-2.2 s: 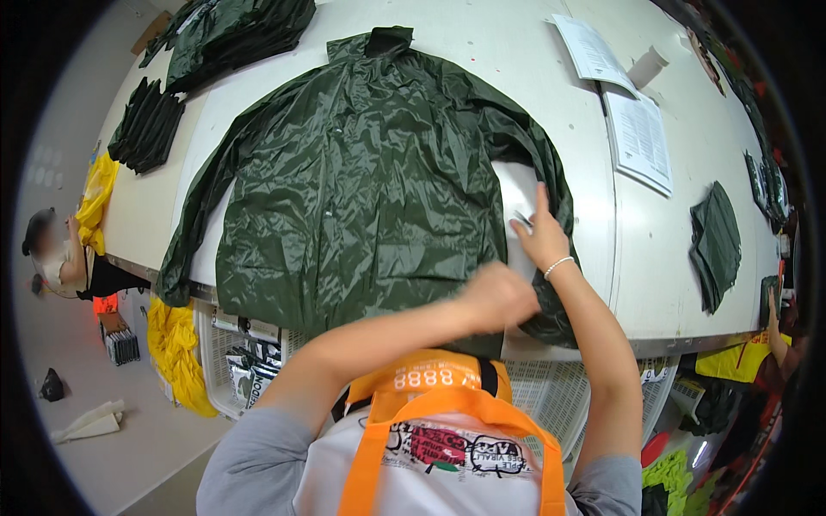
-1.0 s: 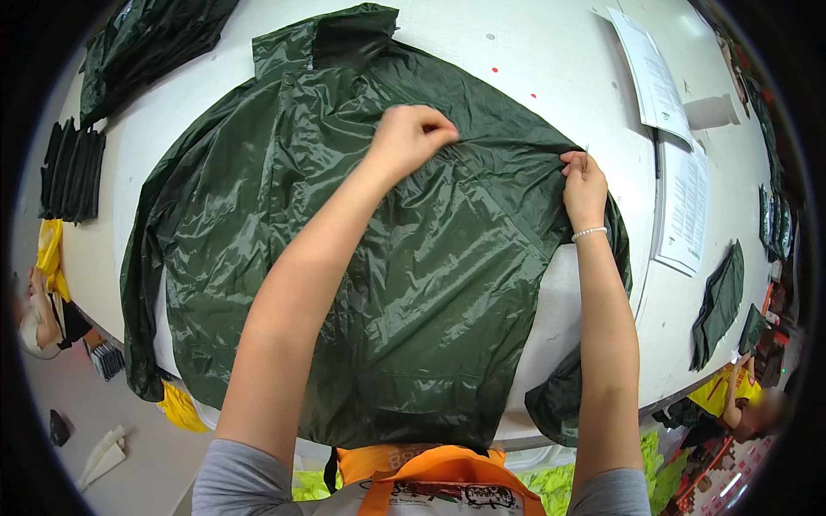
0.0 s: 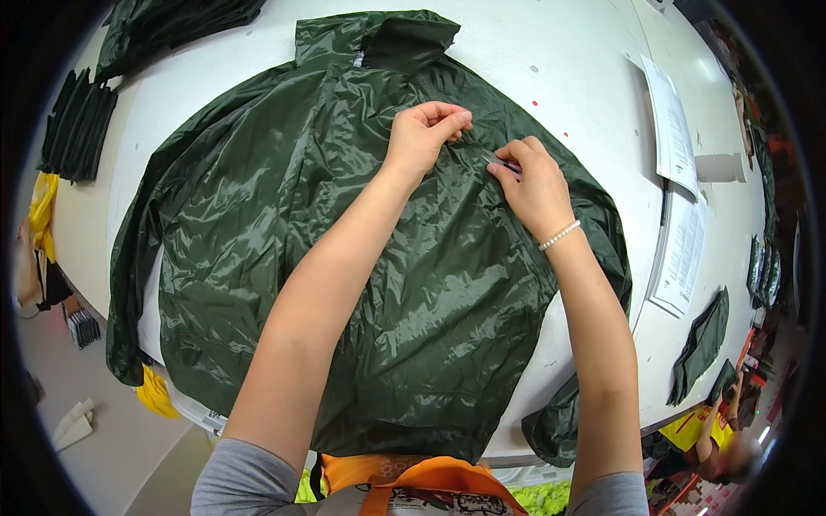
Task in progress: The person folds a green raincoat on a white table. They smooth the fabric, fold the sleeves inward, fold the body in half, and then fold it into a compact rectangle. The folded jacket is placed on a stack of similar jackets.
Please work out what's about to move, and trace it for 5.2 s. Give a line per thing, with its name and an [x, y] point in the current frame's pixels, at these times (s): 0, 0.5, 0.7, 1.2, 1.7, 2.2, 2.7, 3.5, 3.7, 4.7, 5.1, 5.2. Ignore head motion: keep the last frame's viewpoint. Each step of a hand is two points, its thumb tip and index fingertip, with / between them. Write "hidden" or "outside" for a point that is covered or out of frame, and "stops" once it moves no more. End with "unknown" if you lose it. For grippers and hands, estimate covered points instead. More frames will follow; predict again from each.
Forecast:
green raincoat: [368, 245] [351, 252] [351, 252] [351, 252] [349, 245] [354, 239] [354, 240] [345, 264] [345, 264] [371, 211] [363, 261] [372, 273]
pink thread snips: [506, 164] [504, 169] [506, 167] [468, 145] [504, 131] [494, 142] [478, 144] [610, 258] [642, 354] [612, 401] stops
left hand: [465, 114]/[466, 115] [425, 87]/[429, 91] [346, 110]/[353, 110] [310, 497]/[302, 474] [471, 155]/[470, 135] [463, 131]/[455, 129] [464, 126]/[458, 126] [235, 330]/[235, 336] [205, 418]/[212, 430] [278, 330]/[249, 294] [248, 226]/[226, 173] [274, 329]/[257, 278]
right hand: [494, 166]/[504, 160] [493, 173]/[504, 162] [496, 172]/[510, 162] [474, 150]/[481, 149] [482, 138]/[483, 148] [486, 149]/[496, 143] [482, 152]/[492, 143] [606, 275]/[616, 263] [635, 349]/[642, 346] [435, 386]/[471, 363] [432, 292]/[464, 261] [401, 356]/[421, 330]

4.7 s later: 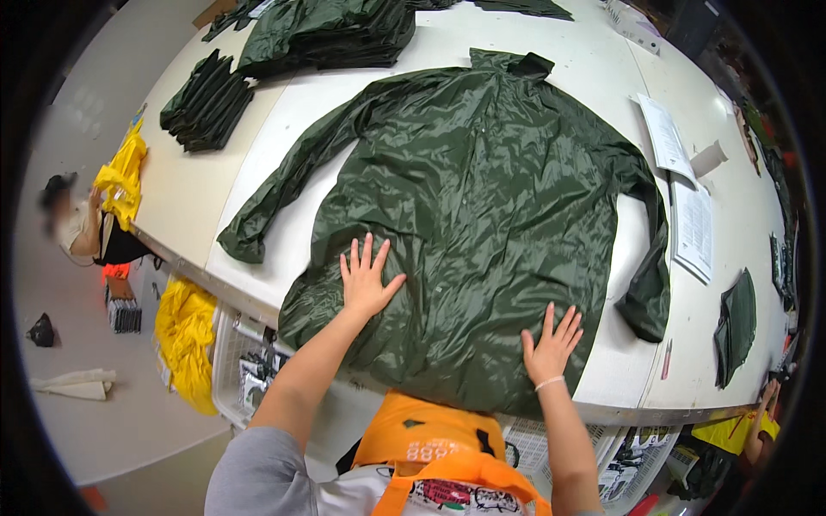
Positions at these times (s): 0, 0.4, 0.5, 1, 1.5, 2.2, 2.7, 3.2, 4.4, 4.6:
green raincoat: [465, 219] [456, 258] [463, 267] [462, 293] [453, 281] [430, 208] [427, 220] [433, 284] [422, 321] [380, 223]
left hand: [397, 278]/[382, 242] [404, 182]/[391, 148] [406, 262]/[403, 219] [416, 297]/[418, 267] [412, 405]/[410, 406] [543, 300]/[529, 261] [474, 365]/[456, 341] outside [172, 414]/[178, 404] [217, 368]/[218, 355]
right hand: [523, 332]/[552, 304] [524, 240]/[544, 217] [501, 294]/[518, 267] [499, 331]/[509, 309] [614, 350]/[622, 337] [513, 376]/[508, 354] [603, 277]/[604, 270] [509, 325]/[512, 310] unknown

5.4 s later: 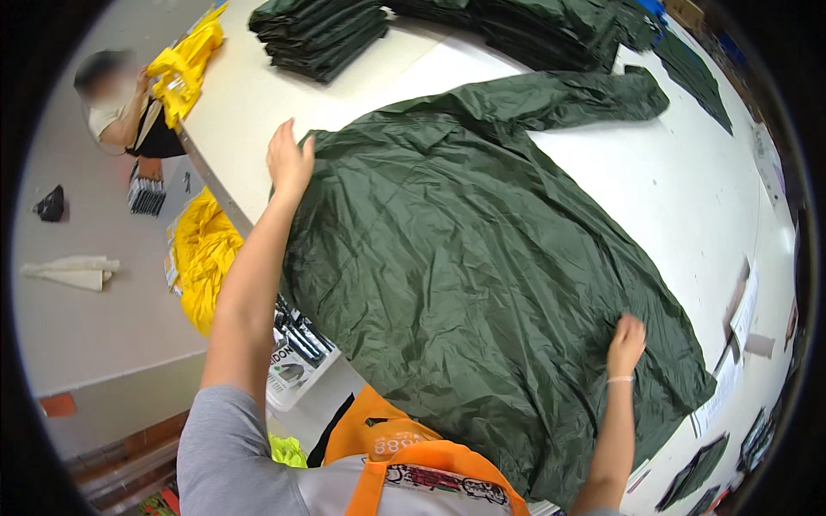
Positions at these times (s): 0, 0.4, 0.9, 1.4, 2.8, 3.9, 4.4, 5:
green raincoat: [478, 284] [497, 273] [505, 244] [473, 284] [522, 372] [522, 341] [505, 289] [493, 266]
left hand: [308, 139]/[288, 122] [489, 111]/[462, 90] [417, 152]/[410, 118] [375, 206]/[361, 173] [224, 270]/[231, 273] [224, 169]/[259, 168] [303, 223]/[291, 218] [298, 215]/[293, 204]
right hand: [625, 320]/[630, 312] [651, 278]/[655, 273] [629, 314]/[647, 297] [621, 346]/[644, 334] [644, 506]/[645, 503] [676, 431]/[678, 424] [608, 372]/[616, 368] [579, 350]/[597, 330]

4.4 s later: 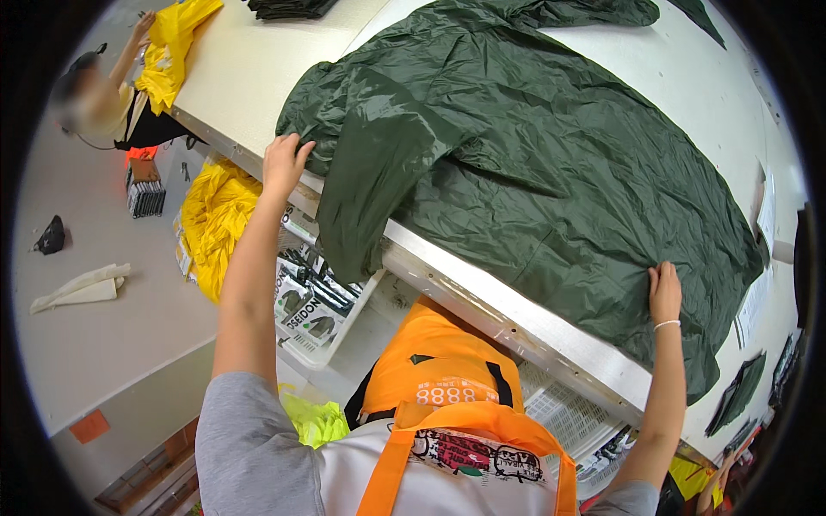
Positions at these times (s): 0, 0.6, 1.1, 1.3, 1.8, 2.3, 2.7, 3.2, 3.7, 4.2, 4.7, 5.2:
green raincoat: [536, 174] [519, 152] [524, 152] [516, 149] [491, 129] [574, 165] [597, 191] [644, 218] [621, 235] [556, 220] [500, 171] [473, 140]
pink thread snips: [692, 397] [692, 397] [692, 397] [692, 397] [692, 397] [692, 397] [692, 397] [692, 397] [713, 371] [731, 345] [578, 33] [499, 8]
left hand: [310, 144]/[297, 143] [304, 139]/[297, 132] [314, 129]/[306, 128] [306, 133]/[301, 126] [309, 119]/[304, 112] [474, 148]/[486, 106] [448, 157]/[461, 114] [545, 231]/[563, 184] [516, 256]/[522, 212] [520, 287]/[533, 243] [462, 62]/[453, 29] unknown
right hand: [651, 270]/[659, 266] [621, 243]/[635, 222] [374, 297]/[393, 287] [363, 272]/[373, 286] [654, 209]/[673, 213] [681, 251]/[674, 263] [686, 295]/[696, 271] [690, 279]/[708, 267] [701, 378]/[708, 381] [723, 354]/[723, 354] [568, 58]/[576, 63] [496, 26]/[511, 32]

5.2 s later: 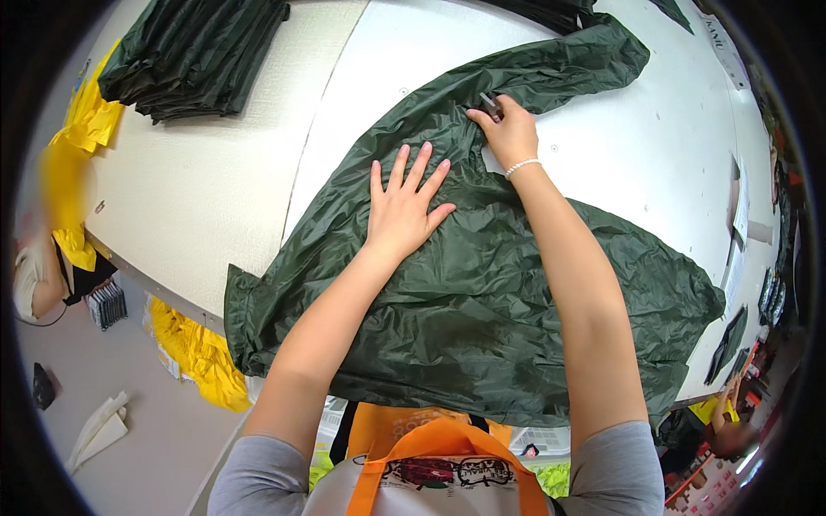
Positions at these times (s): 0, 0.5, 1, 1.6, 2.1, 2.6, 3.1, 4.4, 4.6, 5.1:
green raincoat: [471, 290] [476, 281] [486, 280] [485, 281] [483, 278] [478, 283] [482, 282] [491, 279] [491, 279] [486, 285]
pink thread snips: [492, 107] [524, 178] [526, 178] [512, 165] [489, 163] [492, 175] [517, 174] [507, 176] [497, 168] [506, 170]
right hand: [474, 111]/[492, 112] [502, 188]/[520, 179] [502, 186]/[520, 177] [497, 176]/[515, 161] [485, 173]/[495, 162] [485, 181]/[491, 175] [504, 180]/[513, 173] [495, 184]/[502, 172] [490, 181]/[498, 169] [496, 176]/[503, 166]

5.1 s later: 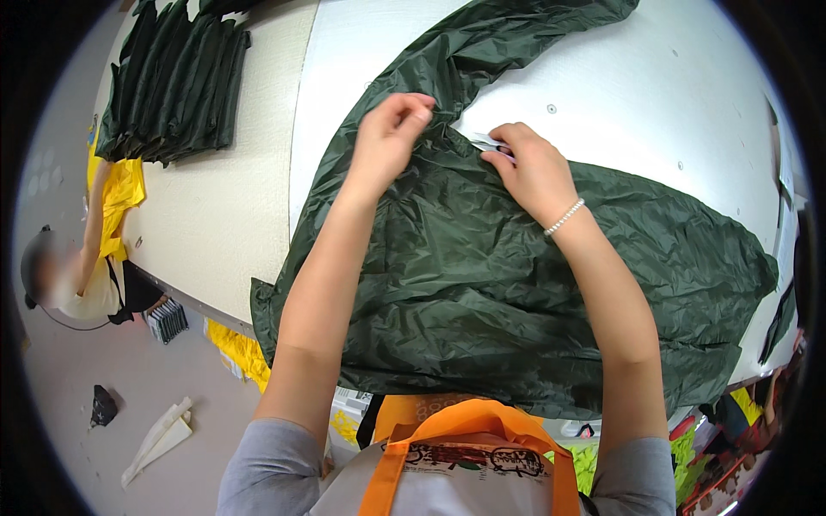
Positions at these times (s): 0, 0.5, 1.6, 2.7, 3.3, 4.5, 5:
green raincoat: [480, 273] [480, 273] [483, 280] [652, 306] [664, 290] [543, 368] [478, 378]
pink thread snips: [493, 146] [525, 153] [521, 128] [737, 338] hidden hidden hidden
left hand: [422, 113]/[424, 117] [365, 374]/[345, 372] [414, 148]/[384, 111] [311, 127]/[279, 102] [308, 138]/[286, 114] [350, 369]/[330, 353] [363, 378]/[353, 368]
right hand: [490, 153]/[497, 140] [500, 164]/[512, 146] [511, 102]/[492, 96] [735, 341]/[739, 336] [773, 252]/[776, 251] [675, 391]/[686, 362] [593, 359]/[602, 341]

